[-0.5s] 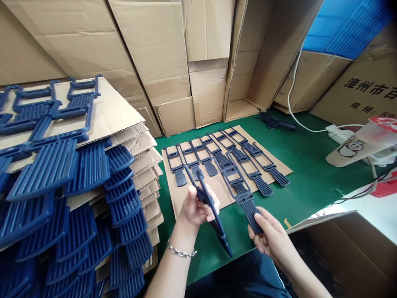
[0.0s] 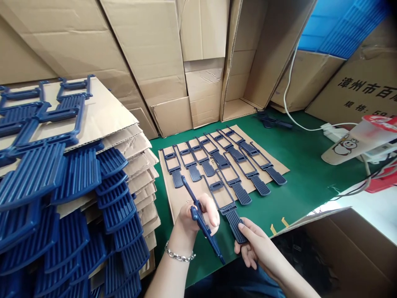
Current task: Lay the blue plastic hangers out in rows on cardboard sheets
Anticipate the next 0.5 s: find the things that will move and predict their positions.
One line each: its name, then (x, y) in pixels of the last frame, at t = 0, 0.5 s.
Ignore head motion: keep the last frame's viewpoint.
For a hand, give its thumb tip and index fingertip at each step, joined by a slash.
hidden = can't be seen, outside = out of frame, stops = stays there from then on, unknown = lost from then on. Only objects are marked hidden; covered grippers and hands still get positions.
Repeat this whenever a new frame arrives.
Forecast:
left hand: (192, 210)/(206, 227) (187, 208)/(191, 221)
right hand: (236, 222)/(233, 228) (235, 241)/(231, 212)

